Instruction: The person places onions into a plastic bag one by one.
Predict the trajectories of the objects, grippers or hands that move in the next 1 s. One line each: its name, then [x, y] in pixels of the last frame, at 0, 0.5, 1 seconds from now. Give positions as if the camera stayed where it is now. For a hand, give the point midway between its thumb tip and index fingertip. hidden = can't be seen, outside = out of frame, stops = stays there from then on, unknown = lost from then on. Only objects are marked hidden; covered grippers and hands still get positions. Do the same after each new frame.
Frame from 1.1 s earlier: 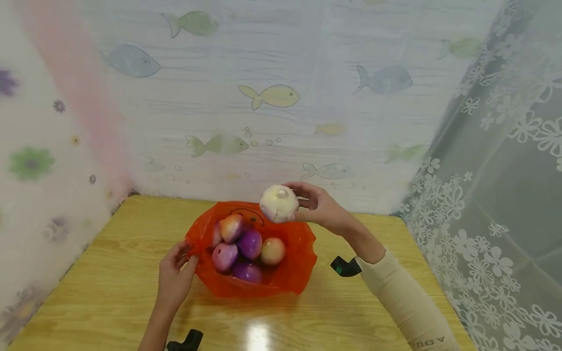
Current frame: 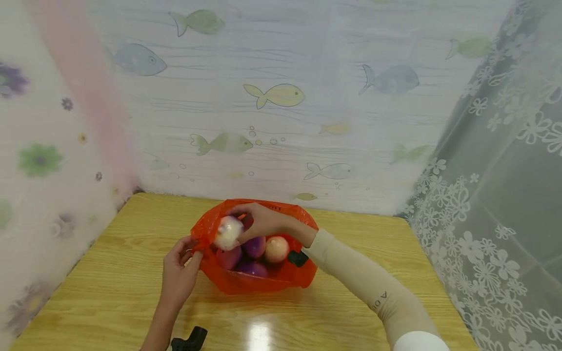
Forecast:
white onion with purple streaks: [228, 232] [218, 246] [218, 246]
right hand: [227, 230] [227, 228] [238, 224]

